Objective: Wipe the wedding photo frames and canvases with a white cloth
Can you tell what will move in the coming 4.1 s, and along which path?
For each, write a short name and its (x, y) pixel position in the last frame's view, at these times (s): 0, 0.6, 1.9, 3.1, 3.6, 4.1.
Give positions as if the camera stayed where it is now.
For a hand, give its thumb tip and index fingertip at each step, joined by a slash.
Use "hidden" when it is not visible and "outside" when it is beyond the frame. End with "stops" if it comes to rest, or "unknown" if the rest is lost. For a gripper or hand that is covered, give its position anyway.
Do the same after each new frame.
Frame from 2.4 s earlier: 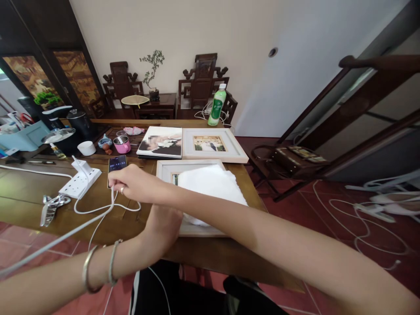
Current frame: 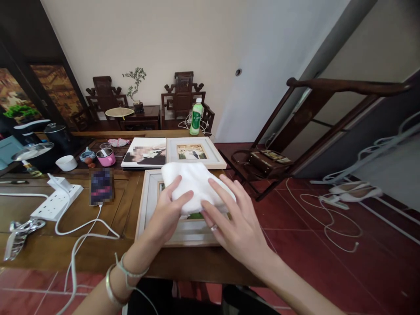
white cloth: (196, 186) (204, 184) (203, 173) (202, 173) (207, 190) (213, 205)
left hand: (193, 189)/(180, 175) (204, 184)/(199, 174) (146, 204)/(155, 189) (146, 207)/(157, 192) (150, 202)/(156, 190) (150, 203)/(156, 191)
right hand: (207, 215)/(198, 210) (221, 202)/(215, 210) (204, 189)/(193, 185) (203, 188)/(192, 183) (207, 210)/(194, 203) (226, 227)/(203, 218)

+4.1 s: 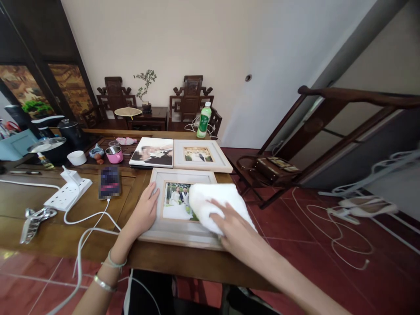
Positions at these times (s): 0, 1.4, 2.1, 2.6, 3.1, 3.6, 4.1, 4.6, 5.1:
white cloth: (219, 207) (214, 178) (215, 195) (215, 208) (210, 195) (209, 194) (211, 200) (211, 201) (188, 213)
right hand: (232, 229)/(209, 218) (215, 194)/(199, 187) (215, 214)/(199, 202) (222, 231)/(197, 224) (215, 215)/(194, 205) (207, 214)/(189, 206) (221, 223)/(197, 217) (211, 223)/(191, 216) (176, 237)/(164, 231)

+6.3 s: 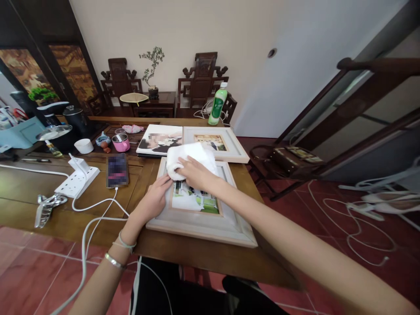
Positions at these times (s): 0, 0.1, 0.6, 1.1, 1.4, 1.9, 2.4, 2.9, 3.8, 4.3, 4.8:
white cloth: (191, 162) (200, 163) (245, 176) (259, 219) (234, 167) (243, 233) (223, 169) (233, 224) (228, 216) (213, 173) (218, 220)
left hand: (162, 193)/(177, 179) (162, 193)/(176, 179) (161, 192)/(176, 180) (162, 192)/(176, 180) (161, 193)/(177, 180) (162, 193)/(176, 180) (164, 192)/(176, 179) (170, 189)/(176, 179) stops
right hand: (188, 175)/(177, 173) (198, 175)/(186, 174) (248, 194)/(226, 193) (269, 245)/(234, 235) (233, 184)/(215, 177) (249, 258)/(219, 253) (222, 187)/(205, 179) (241, 251)/(208, 243) (230, 241)/(204, 236) (204, 190)/(191, 180) (225, 243)/(201, 246)

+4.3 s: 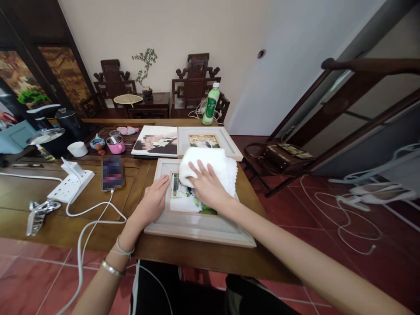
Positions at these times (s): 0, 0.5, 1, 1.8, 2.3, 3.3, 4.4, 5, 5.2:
white cloth: (208, 172) (214, 219) (199, 168) (217, 183) (191, 182) (218, 213) (242, 183) (246, 194) (213, 162)
left hand: (164, 192)/(173, 180) (165, 192)/(172, 180) (164, 192)/(173, 180) (166, 191)/(173, 181) (167, 188)/(168, 171) (161, 191)/(172, 179) stops
right hand: (199, 189)/(187, 180) (221, 241)/(197, 246) (192, 186)/(180, 179) (213, 205)/(195, 198) (172, 202)/(163, 193) (207, 243)/(193, 238) (246, 208)/(228, 206) (255, 223)/(232, 217) (214, 182)/(197, 178)

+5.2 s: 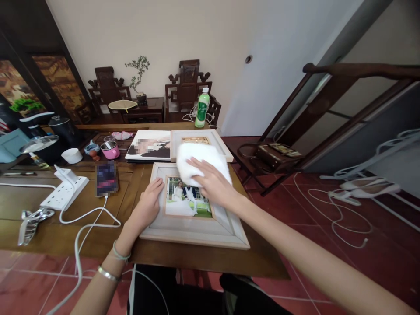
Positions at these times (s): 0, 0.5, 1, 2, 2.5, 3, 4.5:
white cloth: (203, 164) (186, 165) (232, 171) (234, 189) (239, 214) (231, 186) (219, 205)
right hand: (206, 184)/(189, 181) (188, 178)/(176, 180) (239, 183)/(224, 188) (231, 211)/(216, 207) (245, 239)/(222, 235) (232, 208)/(215, 204) (223, 219)/(202, 213)

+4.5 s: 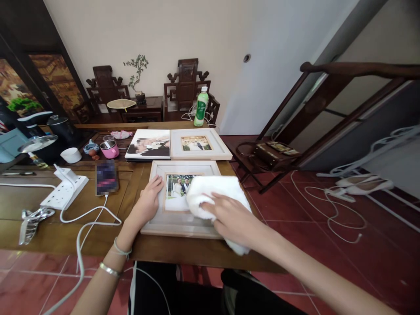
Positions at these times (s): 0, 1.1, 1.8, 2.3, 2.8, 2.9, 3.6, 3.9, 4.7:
white cloth: (218, 203) (212, 182) (210, 216) (200, 171) (200, 210) (198, 194) (200, 208) (194, 176) (200, 198)
left hand: (154, 194)/(167, 183) (160, 191)/(167, 182) stops
right hand: (221, 216)/(201, 210) (206, 200)/(190, 192) (214, 239)/(189, 238) (194, 189)/(182, 184) (208, 231)/(183, 232) (201, 214)/(179, 210) (204, 229)/(186, 236) (194, 191)/(179, 189) (206, 217)/(188, 221)

